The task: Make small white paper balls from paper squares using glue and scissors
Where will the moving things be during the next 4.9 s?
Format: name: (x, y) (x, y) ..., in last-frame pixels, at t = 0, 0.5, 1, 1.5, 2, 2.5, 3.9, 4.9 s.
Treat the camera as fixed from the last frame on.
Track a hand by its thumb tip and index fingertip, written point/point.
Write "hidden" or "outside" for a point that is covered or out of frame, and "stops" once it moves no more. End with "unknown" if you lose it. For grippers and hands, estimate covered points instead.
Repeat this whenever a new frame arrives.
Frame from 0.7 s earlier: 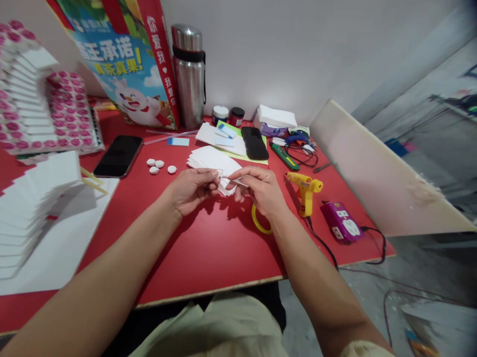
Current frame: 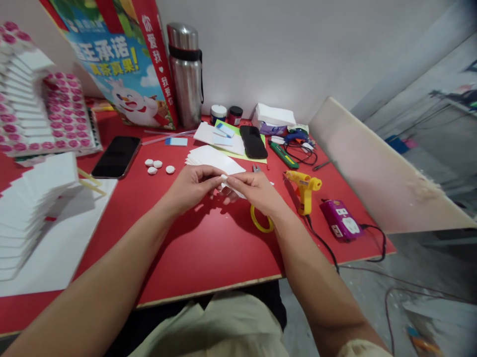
small folded white paper piece: (226, 180) (225, 176) (225, 170) (230, 173) (229, 174) (229, 174) (227, 176) (225, 173)
left hand: (228, 180)/(229, 180) (227, 176)/(228, 176) (226, 172)/(229, 169) (229, 176)/(236, 171) (227, 175)/(234, 174) (228, 173)/(226, 172) (228, 177)/(231, 174) (229, 174)/(226, 173)
right hand: (222, 180)/(220, 191) (224, 177)/(225, 191) (227, 175)/(230, 190) (230, 178)/(229, 187) (229, 177)/(227, 186) (226, 174)/(225, 177) (227, 179)/(229, 194) (225, 175)/(221, 177)

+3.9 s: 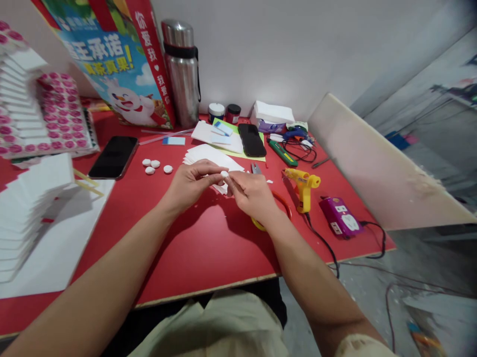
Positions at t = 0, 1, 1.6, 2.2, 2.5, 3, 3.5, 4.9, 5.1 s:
small folded white paper piece: (225, 175) (223, 172) (227, 172) (225, 169) (224, 172) (225, 177) (229, 175) (216, 170) (221, 172)
right hand: (224, 178)/(227, 192) (223, 174)/(219, 176) (229, 173)/(228, 180) (228, 172)/(228, 182) (227, 176)/(226, 184) (229, 180)/(230, 187) (226, 177)/(231, 180) (236, 166)/(235, 168) (231, 171)/(230, 169)

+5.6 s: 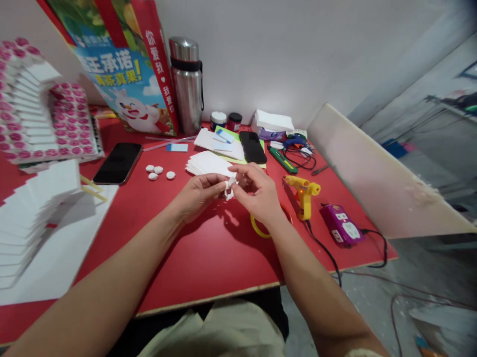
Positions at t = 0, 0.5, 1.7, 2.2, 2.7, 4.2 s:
small folded white paper piece: (230, 184) (229, 194) (227, 178) (229, 180) (220, 181) (213, 174)
yellow hot glue gun: (304, 190) (304, 190) (304, 190) (304, 190) (304, 190) (297, 169)
left hand: (231, 183)/(231, 185) (232, 192)/(231, 193) (231, 180)/(230, 176) (231, 182)/(232, 177) (226, 182)/(225, 181) (215, 174)/(217, 171)
right hand: (234, 184)/(229, 174) (237, 193)/(232, 194) (232, 179)/(232, 182) (232, 181)/(231, 183) (235, 176)/(232, 174) (279, 180)/(273, 180)

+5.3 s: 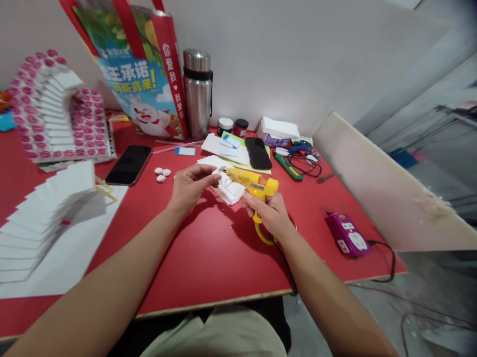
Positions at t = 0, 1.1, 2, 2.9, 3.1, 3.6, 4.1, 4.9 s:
small folded white paper piece: (218, 174) (221, 174) (224, 179) (235, 192) stops
yellow hot glue gun: (253, 184) (258, 183) (307, 195) stops
left hand: (221, 175)/(217, 171) (221, 173)/(218, 175) (224, 178)/(221, 177) (236, 195)/(233, 192) (237, 197)/(234, 193) (239, 199)/(235, 194) (239, 195)/(235, 193) (239, 194)/(235, 193)
right hand: (244, 194)/(250, 210) (249, 189)/(253, 208) (299, 205)/(308, 210) (245, 192)/(239, 190) (244, 193)/(239, 193) (243, 192)/(240, 196) stops

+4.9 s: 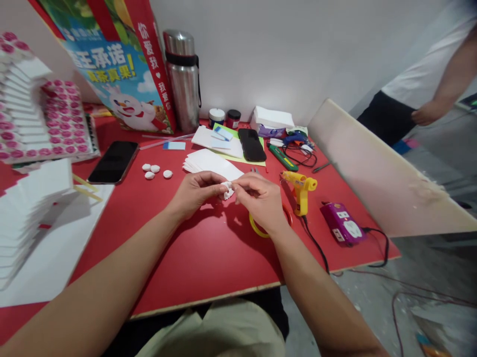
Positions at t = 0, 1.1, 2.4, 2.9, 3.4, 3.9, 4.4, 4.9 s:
left hand: (230, 188)/(226, 186) (231, 189)/(224, 185) (227, 187)/(220, 185) (225, 183)/(217, 184) (225, 179)/(220, 179) (227, 182)/(231, 177) (231, 185)/(235, 182) (231, 185)/(226, 185)
right hand: (234, 185)/(231, 192) (238, 189)/(224, 187) (242, 187)/(227, 180) (234, 194)/(216, 180) (235, 194)/(219, 174) (231, 184)/(230, 181) (231, 186)/(228, 188) (232, 185)/(232, 192)

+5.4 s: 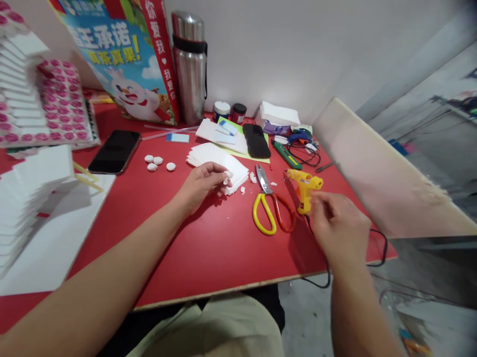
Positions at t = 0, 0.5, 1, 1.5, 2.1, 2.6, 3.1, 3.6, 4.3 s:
yellow hot glue gun: (306, 185) (307, 185) (293, 189) (270, 194) (269, 197) (296, 189) (314, 188) (318, 184) (318, 184)
right hand: (312, 199)/(306, 199) (293, 192)/(297, 196) unknown

